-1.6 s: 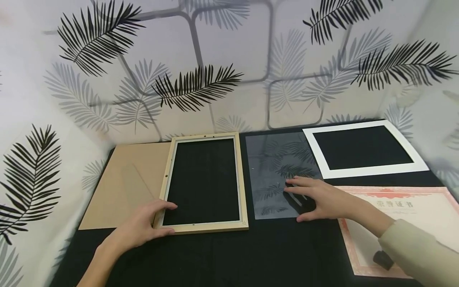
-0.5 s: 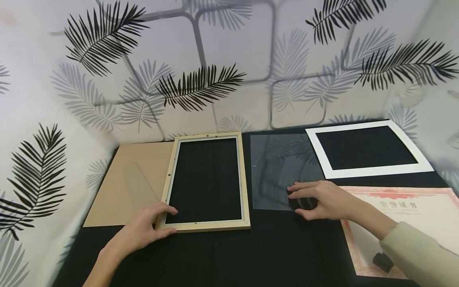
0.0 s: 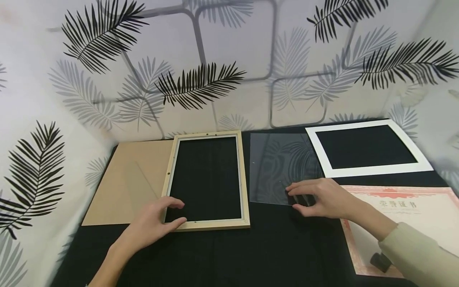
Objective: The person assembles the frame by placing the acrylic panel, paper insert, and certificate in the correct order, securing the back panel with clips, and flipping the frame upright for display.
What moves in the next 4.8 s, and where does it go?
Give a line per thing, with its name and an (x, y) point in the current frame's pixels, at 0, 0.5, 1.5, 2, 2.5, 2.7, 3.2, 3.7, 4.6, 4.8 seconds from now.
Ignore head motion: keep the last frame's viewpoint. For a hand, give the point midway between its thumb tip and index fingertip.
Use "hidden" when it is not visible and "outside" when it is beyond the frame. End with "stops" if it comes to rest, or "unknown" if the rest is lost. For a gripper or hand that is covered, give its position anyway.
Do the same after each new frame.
clear acrylic panel: (285, 168) (283, 168) (270, 164) (260, 169) (251, 174) (245, 174) (231, 173) (218, 176) (204, 178) (204, 177)
left hand: (191, 208) (241, 193) (239, 184) (224, 192) (216, 202) (212, 203) (199, 202) (187, 207) (172, 208) (172, 208)
right hand: (288, 196) (287, 194) (293, 188) (296, 185) (288, 194) (282, 194) (268, 189) (255, 194) (237, 197) (237, 196)

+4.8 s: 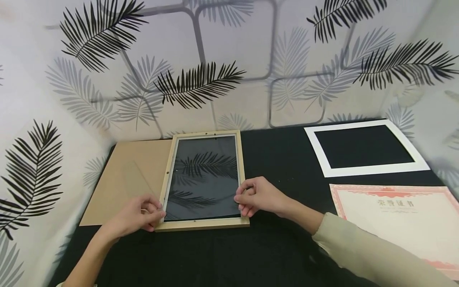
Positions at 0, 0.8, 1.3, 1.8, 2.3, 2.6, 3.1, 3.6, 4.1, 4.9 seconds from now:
right hand: (237, 196) (237, 193) (238, 196) (238, 196) (238, 197) (239, 197) (243, 197) (245, 197) (251, 191) (303, 166)

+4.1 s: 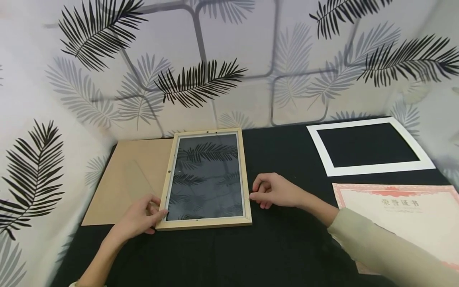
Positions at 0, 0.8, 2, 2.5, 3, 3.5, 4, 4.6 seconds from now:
white paper mat insert: (369, 145) (369, 145) (370, 146) (362, 143) (341, 141) (314, 142) (279, 148) (242, 162)
right hand: (253, 191) (305, 165) (340, 169) (333, 166) (315, 166) (293, 168) (268, 177) (244, 195)

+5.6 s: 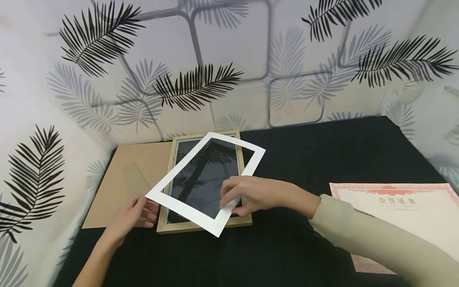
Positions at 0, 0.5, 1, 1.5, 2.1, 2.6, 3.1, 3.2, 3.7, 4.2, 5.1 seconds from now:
left hand: (161, 193) (164, 194) (164, 203) (168, 208) (172, 208) (176, 201) (175, 205) (176, 206) (177, 209) (174, 205) (172, 204)
right hand: (228, 206) (229, 205) (232, 204) (235, 196) (243, 189) (242, 195) (238, 203) (238, 205) (235, 205) (242, 198) (305, 173)

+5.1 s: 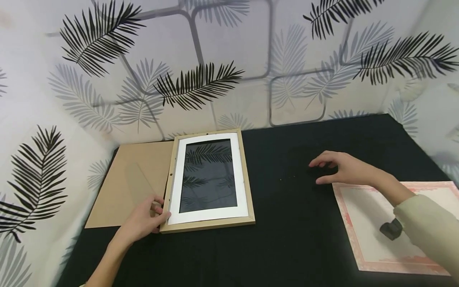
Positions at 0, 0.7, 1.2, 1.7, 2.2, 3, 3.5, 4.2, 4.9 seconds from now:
red-bordered certificate: (407, 223) (407, 223) (407, 224) (407, 223) (408, 223) (394, 208) (383, 196) (361, 172) (323, 168)
left hand: (174, 203) (174, 204) (174, 204) (174, 204) (174, 204) (174, 204) (173, 204) (174, 194) (213, 180)
right hand: (307, 172) (343, 180) (349, 186) (349, 187) (346, 182) (333, 169) (323, 159) (315, 131) (286, 128)

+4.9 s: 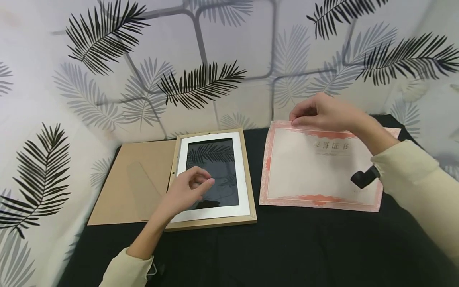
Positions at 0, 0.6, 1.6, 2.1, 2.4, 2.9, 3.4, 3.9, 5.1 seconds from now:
red-bordered certificate: (326, 167) (297, 180) (262, 176) (257, 178) (258, 169) (256, 142) (246, 132) (243, 127) (259, 114)
left hand: (215, 179) (246, 166) (215, 163) (205, 163) (199, 158) (222, 157) (279, 167) (272, 160) (254, 155)
right hand: (289, 127) (257, 142) (298, 139) (305, 144) (307, 137) (305, 125) (287, 125) (281, 125) (267, 129)

